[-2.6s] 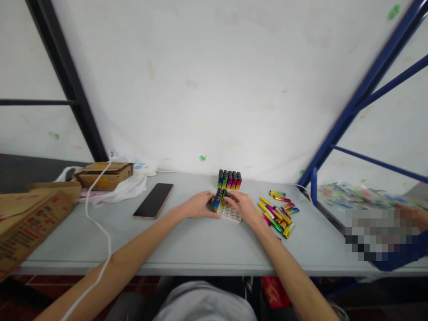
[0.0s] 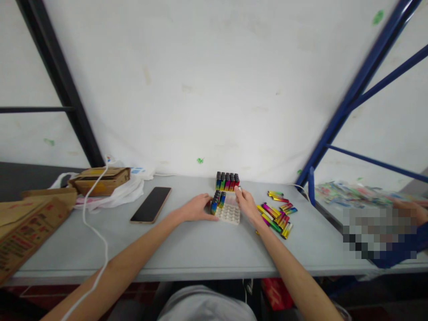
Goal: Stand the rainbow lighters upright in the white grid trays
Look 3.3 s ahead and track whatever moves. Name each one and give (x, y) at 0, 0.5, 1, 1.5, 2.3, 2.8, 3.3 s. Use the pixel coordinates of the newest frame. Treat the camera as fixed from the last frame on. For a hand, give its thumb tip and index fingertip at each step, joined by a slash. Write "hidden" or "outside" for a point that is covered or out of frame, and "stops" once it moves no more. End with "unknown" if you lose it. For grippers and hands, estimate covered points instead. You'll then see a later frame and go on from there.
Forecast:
gold rainbow lighter: (237, 190) (235, 195) (228, 204) (222, 203) stops
magenta rainbow lighter: hidden hidden hidden hidden (269, 204) (246, 186) (235, 193)
right hand: (234, 189)/(237, 199) (232, 192)/(236, 202) (226, 197)/(231, 206) (220, 205)/(226, 210) (267, 210)/(269, 214) (242, 184)/(244, 184) (230, 189)/(233, 200)

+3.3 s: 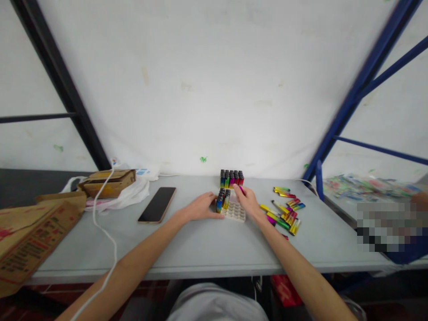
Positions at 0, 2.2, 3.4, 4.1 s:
magenta rainbow lighter: (240, 190) (227, 204) stops
green rainbow lighter: hidden (272, 195) (243, 189) (241, 203)
right hand: (234, 186)/(238, 198) (272, 196)/(270, 194) (240, 184)/(243, 196) (236, 193)/(240, 200)

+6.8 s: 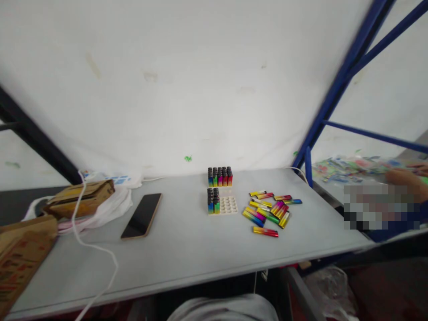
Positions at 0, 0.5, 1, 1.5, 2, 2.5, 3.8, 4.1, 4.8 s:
yellow-gold rainbow lighter: (257, 193) (257, 193) (257, 193) (252, 187) (238, 173) (231, 186) (218, 196) stops

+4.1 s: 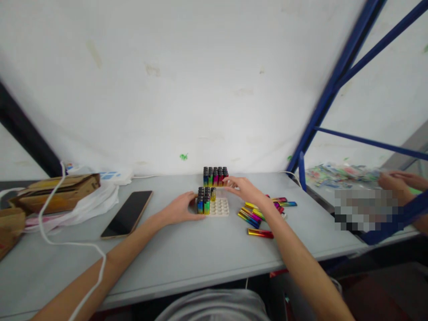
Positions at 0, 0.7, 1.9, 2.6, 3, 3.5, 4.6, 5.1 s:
red rainbow lighter: (261, 197) (262, 198) (227, 184) (226, 188) (216, 197) (214, 195) stops
pink-gold rainbow lighter: hidden hidden hidden hidden hidden hidden (247, 182) (232, 184)
right hand: (225, 189)/(221, 185) (260, 200)/(259, 199) (226, 174)/(226, 190) (227, 176)/(220, 183) (215, 190)/(218, 195) (213, 196)/(219, 199) (245, 177)/(246, 177) (228, 175)/(233, 187)

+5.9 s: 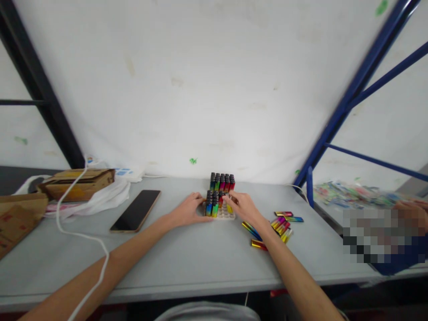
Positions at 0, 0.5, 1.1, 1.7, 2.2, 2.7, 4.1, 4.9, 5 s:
pink-gold rainbow lighter: (229, 204) (223, 203) stops
gold rainbow lighter: hidden hidden hidden (262, 217) (255, 199) (236, 183) (235, 192) (235, 196) (236, 196)
right hand: (223, 197)/(230, 205) (221, 204)/(224, 209) (221, 206)/(223, 210) (258, 213)/(257, 212) (255, 202)/(255, 202) (241, 176)/(237, 186) (232, 189)/(232, 199) (229, 195)/(237, 205) (229, 192)/(235, 202)

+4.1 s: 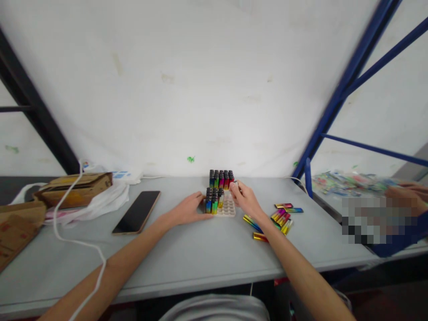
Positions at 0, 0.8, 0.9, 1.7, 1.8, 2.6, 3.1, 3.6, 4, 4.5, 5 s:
gold rainbow lighter: (235, 187) (235, 192) (236, 192) (223, 203) stops
blue rainbow lighter: (294, 210) (294, 210) (294, 210) (294, 210) (294, 210) (294, 210) (298, 209) (293, 196) (277, 181) (239, 181) (236, 190)
right hand: (231, 185)/(232, 194) (229, 191)/(237, 200) (229, 188)/(235, 198) (221, 201)/(227, 207) (221, 202)/(227, 207) (292, 203)/(288, 201) (291, 207)/(287, 202) (293, 201)/(291, 197) (275, 174)/(269, 177) (238, 172)/(238, 186) (233, 181)/(233, 194)

